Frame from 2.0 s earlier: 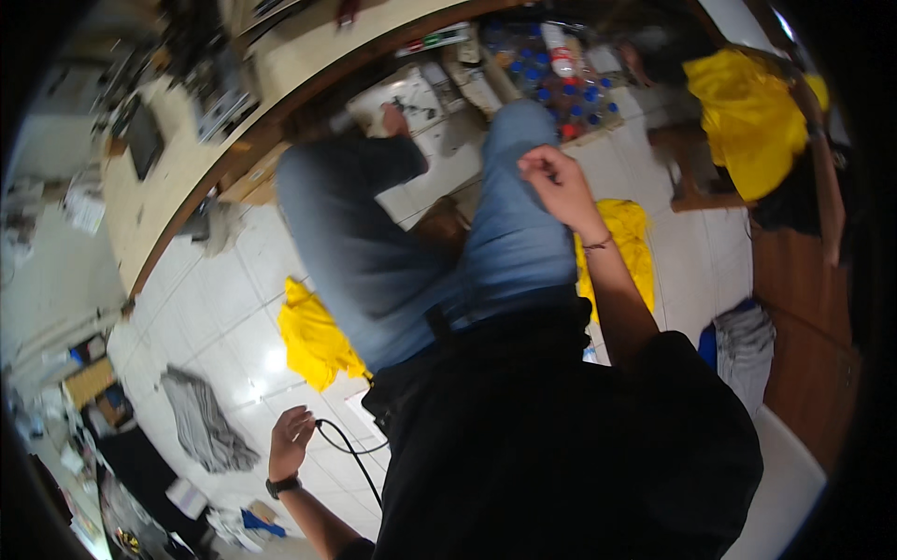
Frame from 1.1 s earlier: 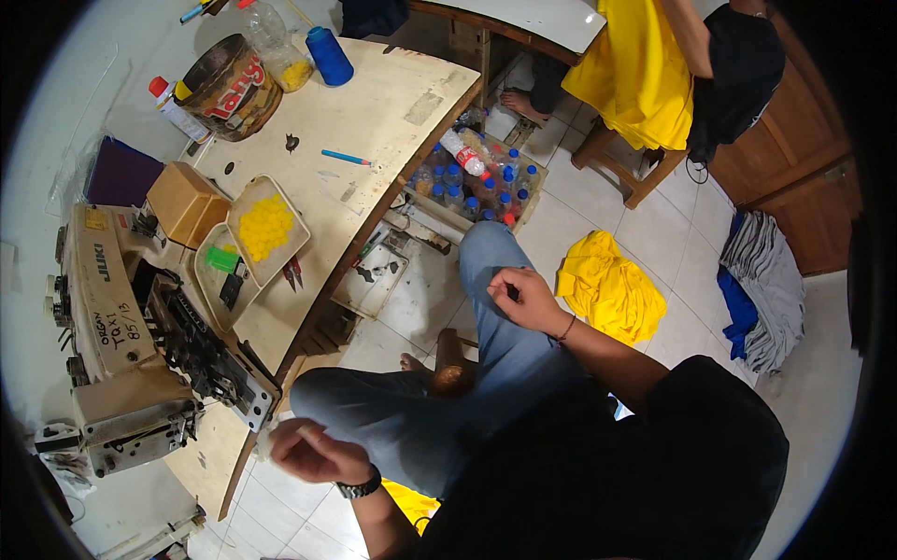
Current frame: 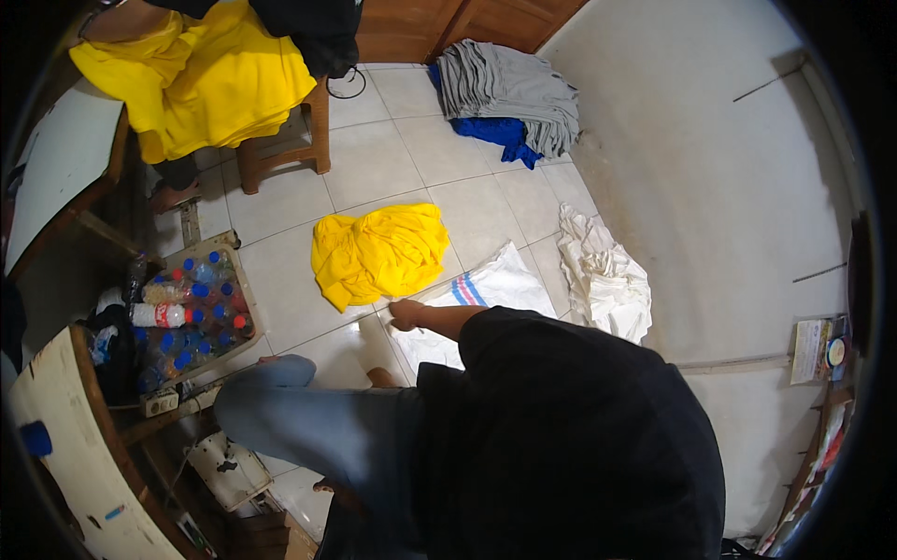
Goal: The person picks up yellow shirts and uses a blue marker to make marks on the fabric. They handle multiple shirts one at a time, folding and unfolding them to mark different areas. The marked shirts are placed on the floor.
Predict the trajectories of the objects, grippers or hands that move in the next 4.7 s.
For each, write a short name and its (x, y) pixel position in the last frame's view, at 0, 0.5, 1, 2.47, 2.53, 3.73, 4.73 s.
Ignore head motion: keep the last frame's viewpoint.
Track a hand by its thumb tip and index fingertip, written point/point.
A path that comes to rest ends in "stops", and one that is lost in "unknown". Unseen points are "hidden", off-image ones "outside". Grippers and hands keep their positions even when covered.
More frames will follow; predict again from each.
yellow polo shirt: (367, 259) (367, 259) (363, 263) (302, 480) (303, 477) (261, 466) (304, 447)
left hand: outside outside outside (347, 528)/(342, 527) (351, 535)/(353, 534) outside (310, 524)/(308, 499)
right hand: (390, 325)/(390, 315) (383, 293)/(382, 282) (364, 280)/(371, 281) (208, 362)/(193, 351) (231, 367)/(224, 358) (281, 299)/(287, 304) (369, 348)/(379, 340)

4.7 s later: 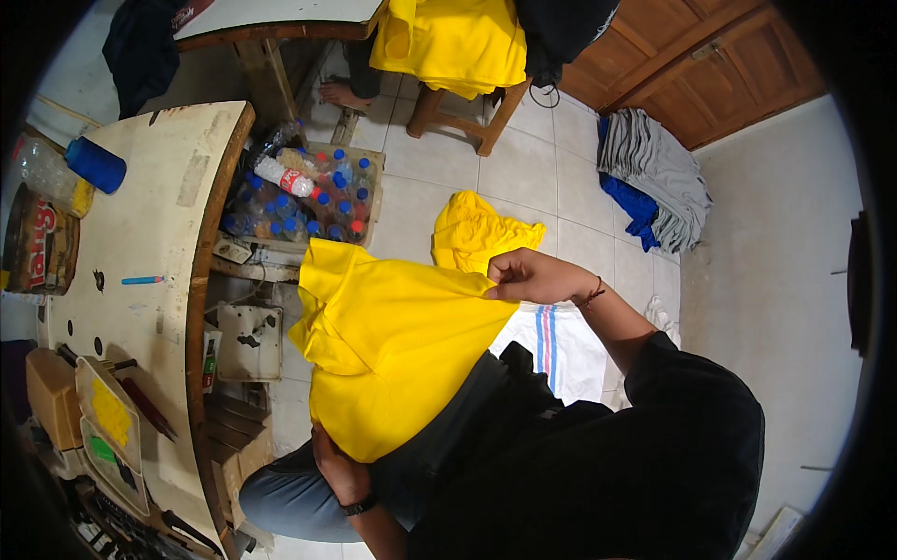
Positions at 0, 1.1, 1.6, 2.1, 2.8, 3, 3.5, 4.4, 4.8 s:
yellow polo shirt: (392, 340) (381, 329) (434, 335) (485, 289) (411, 227) (397, 307) (374, 323) (379, 328) (371, 344)
left hand: (314, 425)/(326, 404) (249, 556)/(216, 519) (256, 504)/(251, 468) (320, 488)/(310, 466) (176, 462)/(154, 426) (296, 448)/(295, 429) (331, 350)/(324, 330) (344, 313)/(339, 311) (346, 312)/(338, 310)
right hand: (491, 295)/(502, 294) (587, 82)/(594, 75) (661, 51)/(662, 48) (667, 77)/(668, 69) (622, 93)/(610, 87) (553, 239)/(536, 237) (433, 363)/(429, 351) (431, 385)/(424, 382) (401, 370)/(386, 346)

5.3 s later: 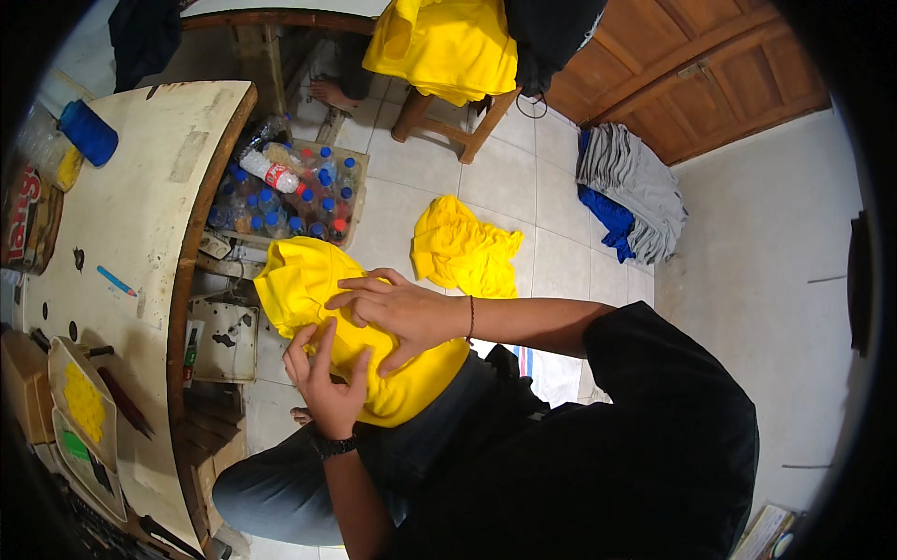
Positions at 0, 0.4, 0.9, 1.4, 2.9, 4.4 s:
yellow polo shirt: (353, 340) (364, 337) (368, 349) (367, 344) (374, 349) (373, 301)
yellow polo shirt: hidden hidden hidden hidden (468, 248) (466, 215)
blue marker: (116, 280) (116, 280) (112, 268) (344, 307) (320, 314) (468, 230)
left hand: (357, 348)/(327, 322) (381, 358)/(327, 312) (383, 354)/(326, 308) (386, 357)/(325, 309) (381, 358)/(326, 312) (376, 367)/(303, 324)
right hand: (384, 369)/(360, 324) (258, 299)/(263, 269) (134, 263)/(126, 249) (352, 331)/(361, 319) (338, 318)/(332, 306) (464, 231)/(466, 214)

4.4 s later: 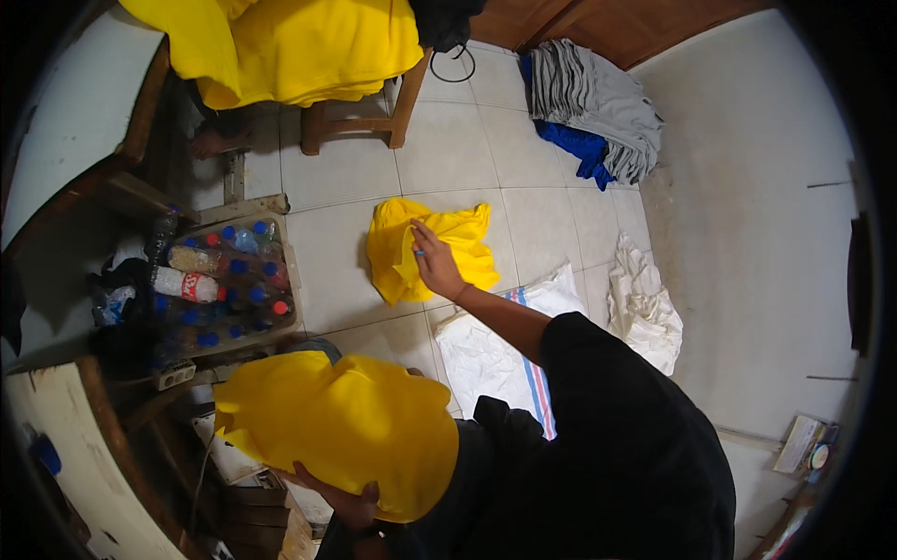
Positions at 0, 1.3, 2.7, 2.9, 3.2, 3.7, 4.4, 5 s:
yellow polo shirt: (343, 427) hidden hidden hidden (445, 487) (445, 487) hidden hidden
yellow polo shirt: (409, 249) (383, 490) outside outside hidden hidden (406, 493) (389, 506)
blue marker: (419, 252) (396, 393) (635, 323) (633, 328) (815, 323) (774, 40) (541, 300) (434, 484)
left hand: (375, 483)/(293, 461) (324, 553)/(315, 550) outside/(323, 557) outside/(325, 559) outside unknown
right hand: (415, 253)/(411, 230) (376, 401)/(378, 383) (546, 303)/(585, 316) (548, 316)/(591, 317) (789, 283)/(778, 288) outside (510, 324)/(537, 317) (426, 483)/(417, 466)

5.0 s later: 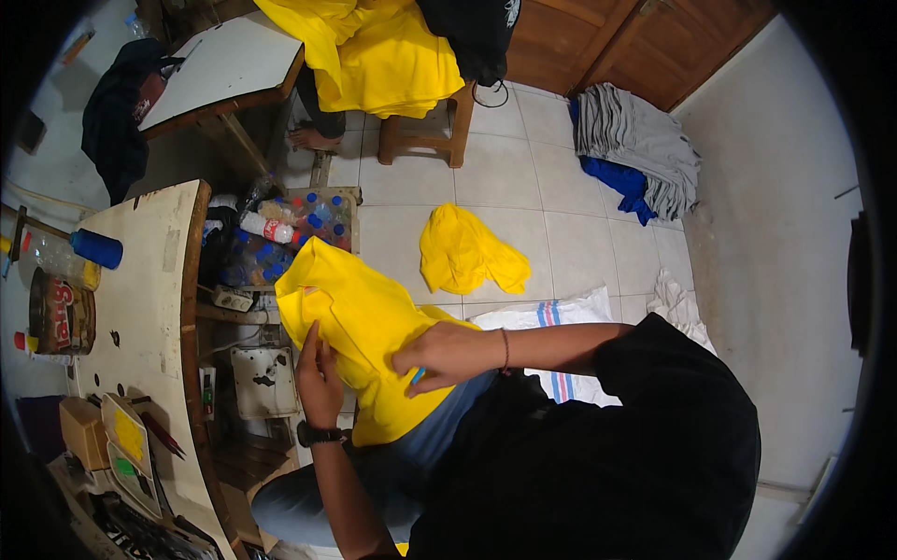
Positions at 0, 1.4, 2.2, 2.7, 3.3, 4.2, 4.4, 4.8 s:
yellow polo shirt: (367, 329) (357, 352) (359, 357) (362, 355) (363, 355) (364, 353) stops
blue marker: (418, 377) (388, 368) (360, 322) (355, 329) (335, 319) (334, 294) (407, 256) (455, 277)
left hand: (326, 344)/(319, 327) (332, 326)/(321, 325) (372, 368)/(323, 335) (377, 368)/(322, 333) (377, 367)/(321, 333) (375, 370)/(319, 335) (372, 376)/(316, 341) (371, 381)/(314, 343)
right hand: (413, 387)/(409, 368) (392, 390)/(378, 364) (349, 333)/(358, 326) (346, 347)/(357, 335) (332, 342)/(349, 327) (332, 309)/(341, 304) (397, 261)/(401, 268) (446, 281)/(449, 280)

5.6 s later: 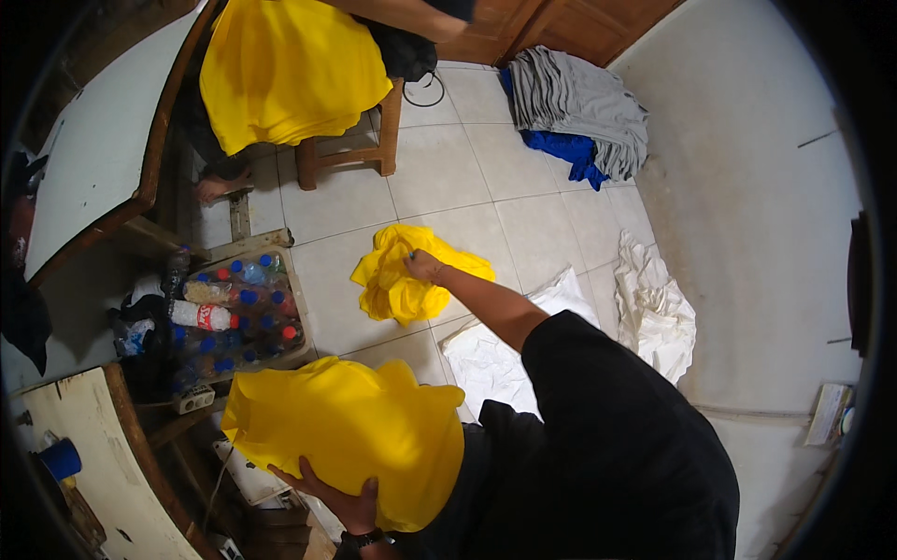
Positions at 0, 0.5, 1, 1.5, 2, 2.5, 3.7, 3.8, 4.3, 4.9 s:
yellow polo shirt: (350, 434) (371, 447) (440, 489) stops
yellow polo shirt: (404, 273) (476, 313) outside (391, 517) outside (373, 518) (357, 474) (364, 501) outside outside
blue marker: (413, 255) (485, 210) outside (387, 377) (431, 411) (273, 420) (414, 335) (409, 301) (453, 218) (677, 15)
left hand: (373, 481)/(296, 457) (369, 467)/(314, 456) (365, 488)/(313, 466) (340, 547)/(334, 515) outside/(326, 542) (387, 516)/(360, 512) (337, 541)/(320, 536) outside/(310, 559) outside unknown
right hand: (400, 262)/(407, 262) (458, 237)/(455, 241) unknown

